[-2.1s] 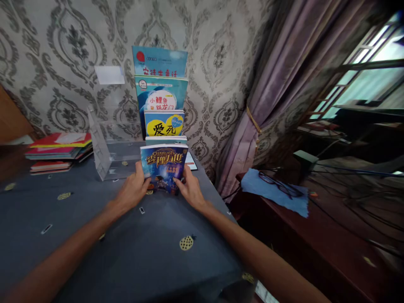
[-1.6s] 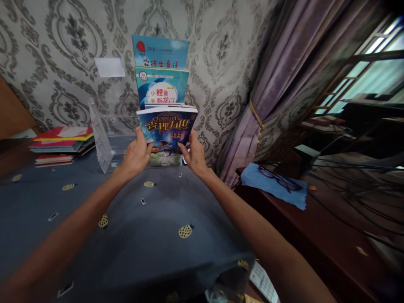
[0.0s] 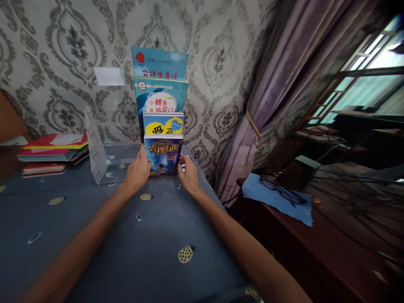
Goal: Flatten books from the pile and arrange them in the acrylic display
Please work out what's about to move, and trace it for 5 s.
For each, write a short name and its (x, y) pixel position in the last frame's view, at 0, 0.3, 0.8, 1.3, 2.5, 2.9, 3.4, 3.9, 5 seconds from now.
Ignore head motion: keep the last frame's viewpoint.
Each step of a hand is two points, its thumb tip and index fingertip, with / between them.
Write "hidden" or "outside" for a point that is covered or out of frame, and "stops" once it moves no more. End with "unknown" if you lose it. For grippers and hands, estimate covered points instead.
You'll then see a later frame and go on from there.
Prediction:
red picture puzzle book: (58, 141) (58, 141) (58, 141) (58, 141) (58, 141) (58, 141) (58, 141) (58, 141) (49, 143)
left hand: (150, 162)/(145, 144) (150, 161)/(147, 145) (149, 161)/(148, 147) (149, 162)/(147, 147) (148, 163)/(146, 146) (147, 163)/(147, 147) (122, 174)/(126, 159) (79, 152)/(78, 141) (65, 155)/(66, 156)
right hand: (179, 164)/(177, 155) (179, 160)/(177, 148) (179, 162)/(176, 150) (177, 157)/(179, 142) (176, 158)/(180, 141) (175, 162)/(180, 146) (173, 174)/(176, 162) (149, 194)/(146, 185) (147, 196)/(141, 196)

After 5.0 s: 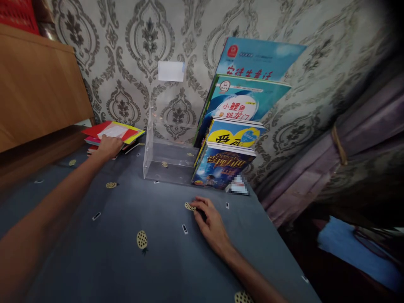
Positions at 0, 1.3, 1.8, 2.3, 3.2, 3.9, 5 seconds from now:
red picture puzzle book: (111, 131) (113, 198) (154, 248) (193, 272) (189, 267) (192, 272) (188, 245)
left hand: (119, 144)/(119, 144) (102, 183)/(101, 174) (145, 210)/(147, 194) (187, 209)/(196, 207) (182, 203)/(188, 205) (191, 222)/(198, 222) (187, 203)/(192, 203)
right hand: (196, 209)/(188, 206) (193, 214)/(185, 211) (194, 216)/(185, 214) (198, 217)/(191, 216) (202, 219)/(193, 215) (212, 214)/(203, 199) (209, 214)/(200, 203)

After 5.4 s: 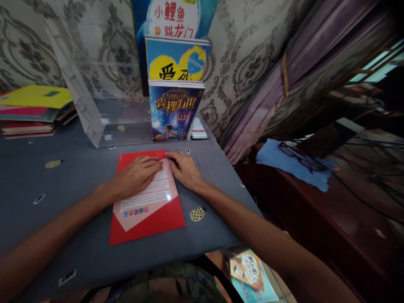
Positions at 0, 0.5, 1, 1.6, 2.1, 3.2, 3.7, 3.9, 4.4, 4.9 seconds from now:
red picture puzzle book: (146, 192) (147, 187) (147, 190) (146, 197) (146, 211) (140, 237) (128, 201) (133, 163) (149, 159) (139, 177)
left hand: (156, 173)/(163, 169) (164, 233)/(174, 224) (151, 230)/(168, 215) (161, 237)/(165, 220) (130, 250)/(137, 214) (121, 276)/(131, 247) (98, 213)/(116, 182) (97, 154)/(117, 156) (116, 127)/(138, 124) (132, 149)/(135, 148)
right hand: (170, 162)/(161, 156) (170, 161)/(161, 156) (170, 175)/(161, 169) (175, 228)/(169, 219) (170, 281)/(166, 238) (174, 277)/(167, 255) (166, 215)/(156, 202) (164, 175)/(151, 165) (164, 148)/(155, 144) (166, 144)/(157, 153)

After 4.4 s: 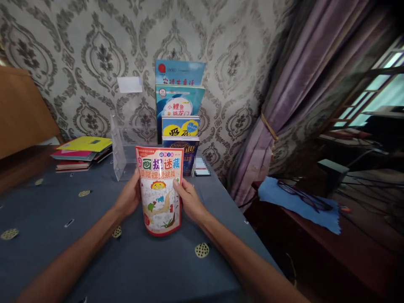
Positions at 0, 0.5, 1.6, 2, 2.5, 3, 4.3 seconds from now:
red picture puzzle book: (160, 190) (150, 206) (151, 218) (150, 215) (148, 217) (147, 218) (154, 214)
left hand: (141, 166)/(154, 164) (148, 182)/(149, 181) (178, 221)/(172, 215) (171, 208)/(164, 211) (170, 209)/(163, 210) (168, 209)/(166, 209) (142, 177)/(141, 179)
right hand: (172, 182)/(165, 179) (173, 179)/(166, 186) (177, 177)/(176, 186) (175, 180)/(173, 186) (173, 182)/(172, 186) (173, 184)/(170, 184) (174, 186)/(173, 182)

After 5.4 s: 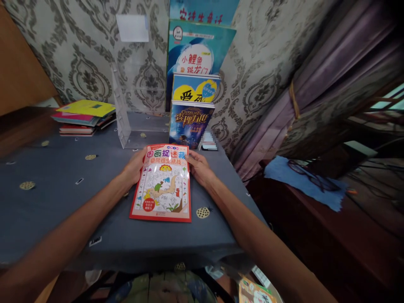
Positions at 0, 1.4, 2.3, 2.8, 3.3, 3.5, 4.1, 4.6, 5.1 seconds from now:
red picture puzzle book: (163, 181) (168, 185) (169, 190) (172, 196) (176, 197) (175, 197) (172, 201) (163, 204) (162, 204)
left hand: (150, 148)/(156, 152) (155, 164)/(157, 160) (170, 157)/(166, 156) (170, 152)/(160, 164) (178, 146)/(170, 160) (178, 149)/(168, 161) (183, 146)/(174, 154) stops
right hand: (182, 156)/(180, 153) (166, 170)/(161, 164) (184, 165)/(182, 162) (180, 160)/(179, 157) (180, 156)/(180, 159) (183, 153)/(181, 157) (182, 155)/(177, 159) (181, 159)/(173, 161) (180, 158)/(175, 161)

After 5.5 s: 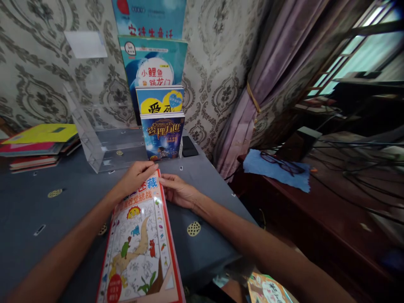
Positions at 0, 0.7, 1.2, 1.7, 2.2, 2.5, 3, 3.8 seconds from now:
red picture puzzle book: (138, 237) (130, 221) (124, 229) (125, 224) (132, 216) stops
left hand: (160, 167)/(147, 177) (158, 208)/(150, 188) (148, 205)/(151, 197) (151, 215)/(152, 201) (150, 277)/(157, 243) (151, 269)/(156, 252) (141, 259)/(152, 247) (128, 206)/(128, 196)
right hand: (158, 181)/(153, 182) (153, 183)/(152, 180) (151, 189)/(152, 185) (150, 191)/(153, 186) (155, 182)/(158, 170) (158, 184)/(159, 180) (154, 195)/(150, 196) (146, 228)/(146, 207)

